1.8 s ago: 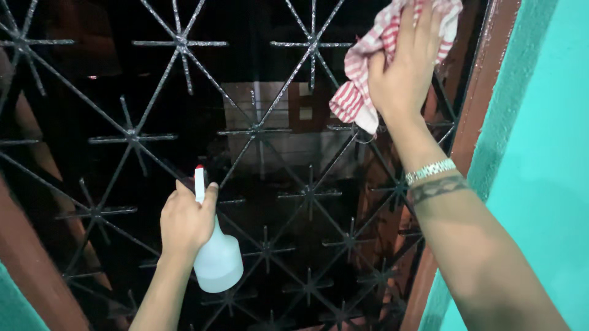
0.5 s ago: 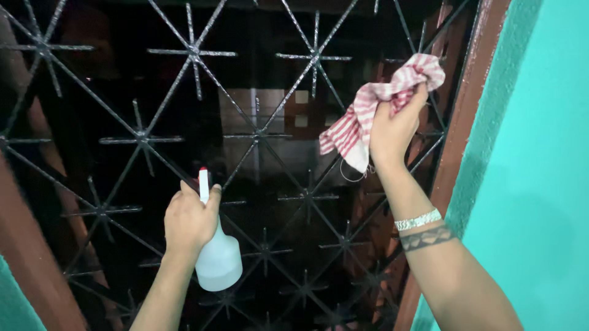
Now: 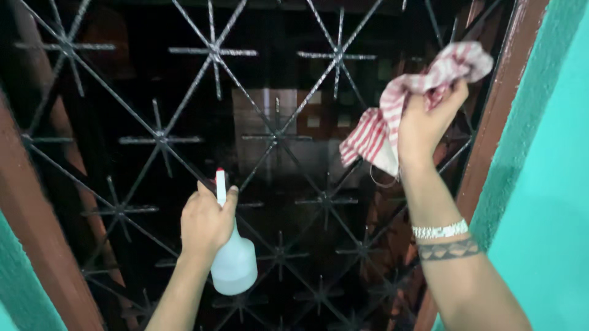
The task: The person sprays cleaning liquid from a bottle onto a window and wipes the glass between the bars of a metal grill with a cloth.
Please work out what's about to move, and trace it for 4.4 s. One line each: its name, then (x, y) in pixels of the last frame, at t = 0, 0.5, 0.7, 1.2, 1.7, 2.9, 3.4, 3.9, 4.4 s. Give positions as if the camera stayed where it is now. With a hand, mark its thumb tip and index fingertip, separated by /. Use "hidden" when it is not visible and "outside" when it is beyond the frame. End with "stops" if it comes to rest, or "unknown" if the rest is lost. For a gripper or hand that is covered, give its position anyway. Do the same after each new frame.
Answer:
red and white checked cloth: (405, 106) (402, 110) (441, 111) (431, 65) (427, 82) (385, 144) (357, 132) (380, 148) (376, 121)
right hand: (413, 88)/(453, 68) (413, 95)/(448, 71) (455, 103)/(474, 87) (436, 48)/outside (429, 102)/(426, 67) (394, 156)/(392, 139) (342, 144)/(358, 110) (389, 156)/(382, 138) (367, 128)/(380, 100)

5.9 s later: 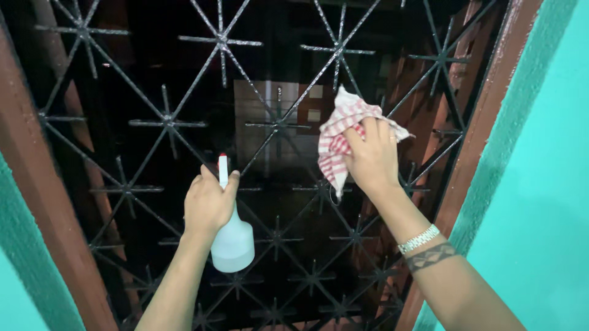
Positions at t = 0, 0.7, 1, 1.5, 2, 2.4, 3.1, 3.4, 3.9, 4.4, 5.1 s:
red and white checked cloth: (354, 135) (373, 120) (372, 154) (375, 139) (371, 146) (380, 155) (390, 160) (394, 163) (394, 164) (395, 161) (343, 150)
right hand: (349, 155)/(348, 135) (368, 139)/(374, 115) (371, 177)/(373, 159) (385, 142)/(395, 133) (373, 136)/(394, 127) (387, 152)/(391, 131) (395, 155)/(391, 131) (399, 162)/(395, 135) (395, 155)/(392, 130) (393, 146)/(392, 132) (345, 148)/(345, 119)

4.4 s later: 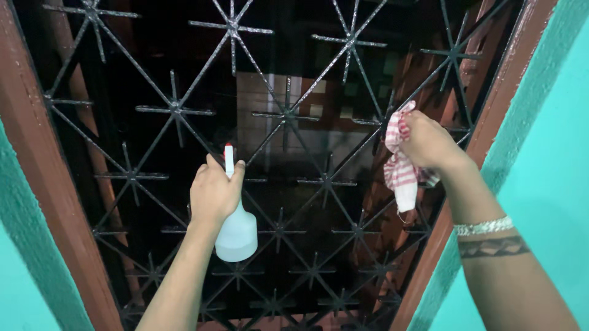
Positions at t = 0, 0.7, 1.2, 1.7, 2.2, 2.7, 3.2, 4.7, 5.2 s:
red and white checked cloth: (403, 156) (352, 143) (358, 155) (341, 146) (354, 145) (367, 179) (383, 137) (459, 145) (432, 147)
left hand: (241, 163)/(219, 163) (242, 164)/(218, 165) (242, 167)/(220, 166) (243, 165)/(219, 165) (241, 165)/(217, 164) (241, 165)/(215, 163) (246, 166)/(221, 164) (245, 168)/(222, 183) (241, 167)/(220, 182)
right hand: (403, 141)/(402, 127) (354, 141)/(356, 112) (353, 150)/(361, 118) (347, 133)/(349, 125) (350, 140)/(356, 112) (378, 169)/(380, 151) (384, 114)/(404, 120) (480, 134)/(487, 122) (432, 143)/(435, 128)

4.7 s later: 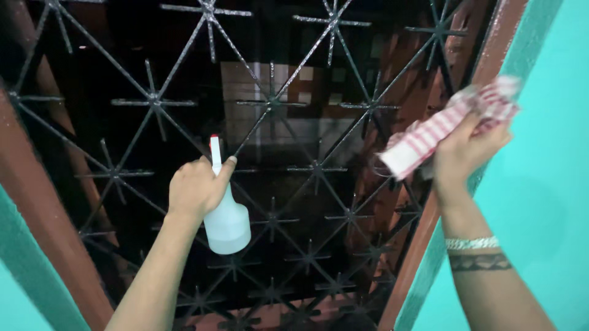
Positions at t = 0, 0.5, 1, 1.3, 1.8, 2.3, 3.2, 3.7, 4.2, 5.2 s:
red and white checked cloth: (446, 127) (420, 130) (425, 129) (422, 125) (442, 128) (391, 172) (383, 170) (386, 174) (391, 163) (441, 160)
right hand: (466, 114)/(473, 102) (419, 126)/(423, 111) (430, 130)/(421, 107) (421, 124)/(419, 106) (451, 131)/(449, 107) (383, 134)/(406, 141) (384, 149)/(396, 140) (386, 137)/(401, 143) (385, 118)/(394, 128) (459, 156)/(456, 150)

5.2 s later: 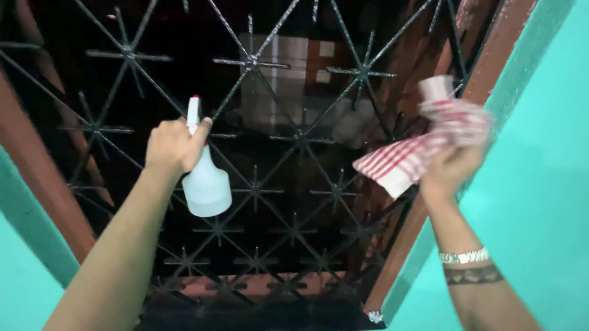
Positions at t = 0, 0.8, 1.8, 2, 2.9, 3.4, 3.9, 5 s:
red and white checked cloth: (431, 138) (389, 173) (416, 161) (379, 161) (362, 156) (362, 171) (393, 206) (324, 184)
right hand: (449, 135)/(447, 129) (400, 140)/(406, 142) (423, 152)/(428, 147) (377, 174)/(383, 148) (363, 162)/(357, 135) (361, 164)/(352, 150) (415, 184)/(416, 176) (325, 148)/(323, 140)

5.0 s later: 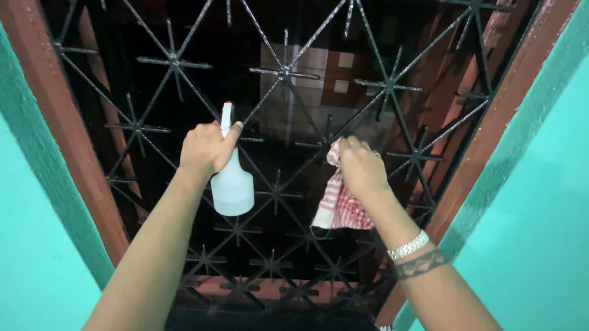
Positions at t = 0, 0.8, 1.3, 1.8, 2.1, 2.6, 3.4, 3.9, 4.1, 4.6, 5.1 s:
red and white checked cloth: (342, 193) (345, 198) (348, 199) (379, 204) (339, 193) (360, 216) (356, 195) (359, 196) (357, 197) (407, 178) (304, 169)
right hand: (346, 157)/(344, 150) (347, 166)/(341, 152) (349, 164)/(344, 146) (386, 166)/(384, 157) (353, 163)/(346, 147) (381, 202)/(379, 184) (346, 197)/(356, 172) (347, 195)/(356, 176) (345, 202)/(354, 177) (412, 169)/(410, 156) (291, 152)/(292, 134)

